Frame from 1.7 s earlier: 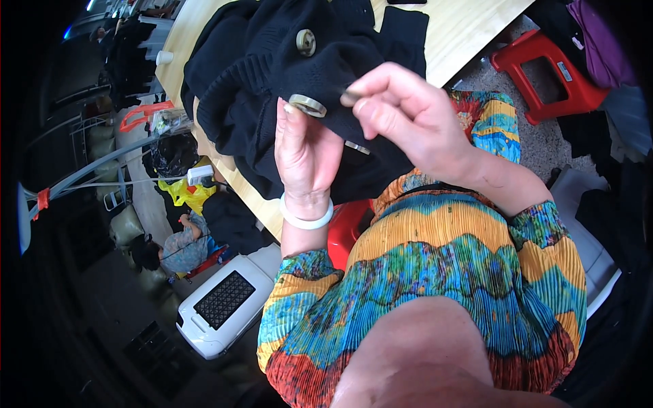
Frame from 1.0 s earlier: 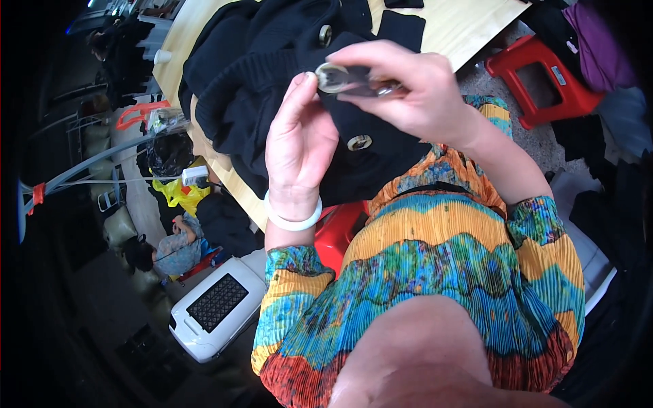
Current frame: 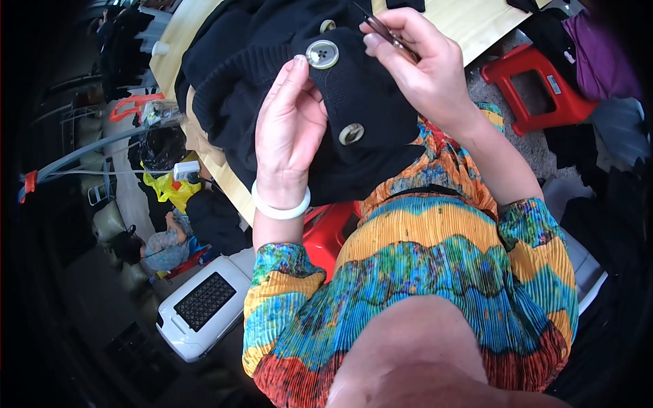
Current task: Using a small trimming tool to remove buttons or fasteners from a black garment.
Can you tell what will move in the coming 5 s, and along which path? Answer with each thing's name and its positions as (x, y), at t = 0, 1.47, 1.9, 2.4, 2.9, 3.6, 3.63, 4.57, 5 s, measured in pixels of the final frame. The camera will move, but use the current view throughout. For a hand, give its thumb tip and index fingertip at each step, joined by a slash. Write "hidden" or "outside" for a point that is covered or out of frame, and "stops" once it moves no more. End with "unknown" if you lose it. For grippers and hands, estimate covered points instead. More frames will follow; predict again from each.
small metal thread snips: (388, 36) (383, 5) (360, 13) (365, 77) (455, 37) (392, 99) (393, 98) (382, 88) (383, 90)
black buttoned knit cardigan: (306, 102) (314, 99) (308, 100) (303, 99) (308, 90) (309, 79) stops
left hand: (295, 60)/(311, 54) (263, 47)/(308, 46) (299, 75)/(318, 76) (304, 79)/(323, 66) (318, 88)/(327, 56) (311, 97)/(316, 69) (312, 96)/(317, 69) (312, 92)/(316, 64) (309, 92)/(321, 69)
right hand: (360, 49)/(366, 33) (342, 29)/(346, 11) (326, 38)/(329, 24) (358, 84)/(351, 59) (420, 48)/(424, 8) (387, 115)/(380, 94) (386, 115)/(379, 94) (374, 105)/(380, 85) (373, 100)/(379, 77)

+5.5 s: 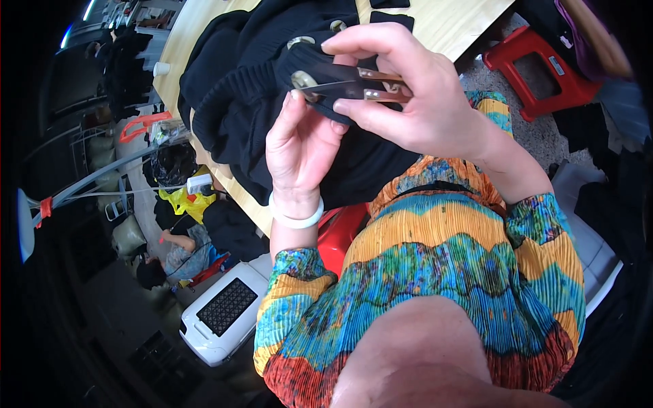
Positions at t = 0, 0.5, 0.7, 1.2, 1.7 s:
small metal thread snips: (362, 86) (375, 80) (380, 49) (400, 34) (436, 74)
black buttoned knit cardigan: (293, 97) (292, 107) (295, 107) (295, 108) (305, 112)
left hand: (281, 96)/(306, 63) (308, 86)/(318, 88) (306, 81)/(319, 80) (396, 118)/(389, 110) (263, 92)/(240, 69)
right hand: (346, 99)/(336, 51) (356, 89)/(352, 56) (365, 66)/(355, 60) (377, 59)/(376, 32) (430, 87)/(416, 64)

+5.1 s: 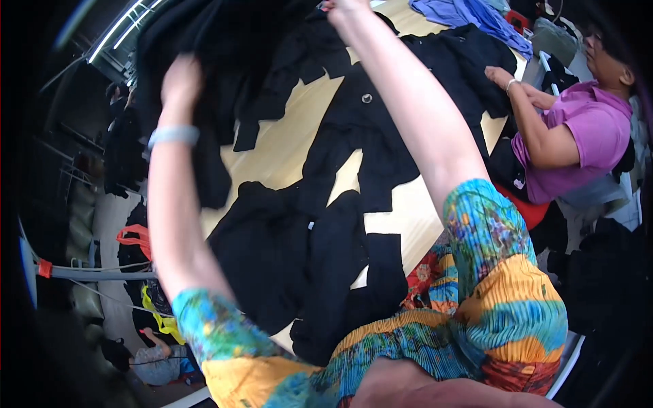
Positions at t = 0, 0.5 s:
left hand: (207, 78)/(194, 64) (237, 160)/(226, 141)
right hand: outside (463, 54)/(450, 45)

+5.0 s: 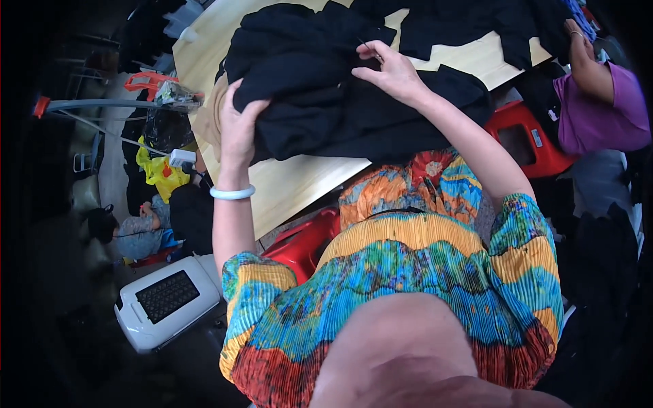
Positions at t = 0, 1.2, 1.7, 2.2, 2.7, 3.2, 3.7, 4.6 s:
small metal thread snips: (373, 52) hidden hidden hidden (280, 50) (371, 133) (355, 125) (320, 106)
black buttoned knit cardigan: (326, 97) (334, 73) (331, 78) (317, 15) (330, 121) (318, 121) (311, 107) (331, 133)
left hand: (269, 98)/(256, 78) (162, 39)/(142, 40) (340, 54)/(319, 43) (183, 7)/outside (287, 129)/(250, 113) (251, 105)/(253, 91) (254, 126)/(263, 91) (283, 120)/(289, 110)
right hand: (353, 70)/(359, 50) outside outside unknown

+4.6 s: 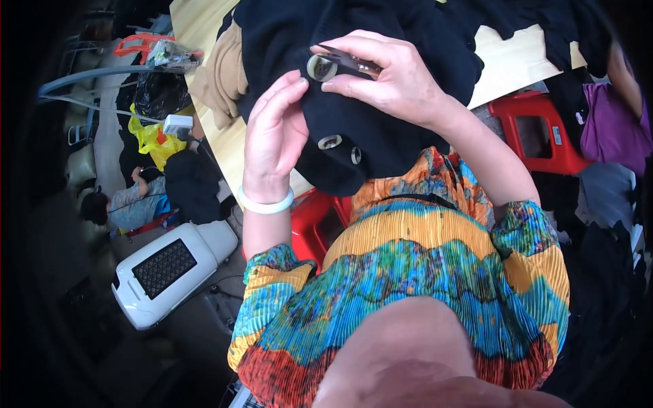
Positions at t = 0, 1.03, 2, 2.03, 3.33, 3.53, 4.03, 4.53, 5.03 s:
small metal thread snips: (352, 63) (378, 49) (350, 84) (355, 75) (386, 112) (382, 111) (418, 42) (386, 45) (361, 1)
black buttoned knit cardigan: (362, 102) (351, 98) (359, 92) (360, 91) (367, 79) (367, 80) (363, 85) (364, 89) (365, 78)
left hand: (295, 78)/(303, 65) (281, 81)/(317, 60) (318, 88)/(331, 75) (318, 88)/(331, 75) (330, 107)/(325, 87) (331, 108)/(327, 89) (306, 97)/(318, 65) (290, 11)/(321, 7) (329, 85)/(336, 53)
right hand: (332, 86)/(320, 50) (346, 65)/(344, 63) (371, 71)/(363, 63) (375, 66)/(366, 53) (377, 126)/(383, 112) (375, 125)/(382, 111) (407, 64)/(412, 51) (360, 53)/(370, 22) (350, 18)/(357, 0)

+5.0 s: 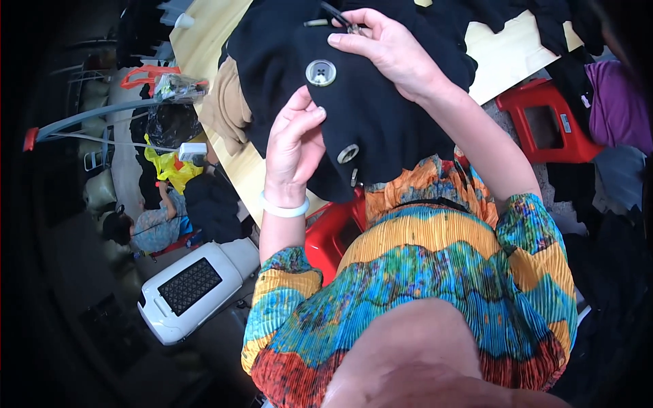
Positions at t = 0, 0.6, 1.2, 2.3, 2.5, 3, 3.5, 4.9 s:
small metal thread snips: (343, 20) (382, 73) (392, 72) (395, 101) (365, 120) (411, 52) (442, 5) (414, 80)
black buttoned knit cardigan: (357, 97) (365, 89) (363, 100) (362, 106) (363, 105) (361, 94) (370, 78) (362, 93)
left hand: (324, 108)/(327, 75) (332, 111)/(333, 81) (356, 112)/(353, 93) (315, 127)/(341, 90) (323, 125)/(345, 95) (303, 49)/(331, 38) (325, 81)/(354, 65) (316, 108)/(337, 72)
right hand: (334, 40)/(340, 19) (363, 92)/(361, 48) (376, 93)/(373, 60) (367, 116)/(353, 73) (361, 120)/(346, 98) (382, 75)/(386, 44) (408, 14)/outside (389, 92)/(381, 60)

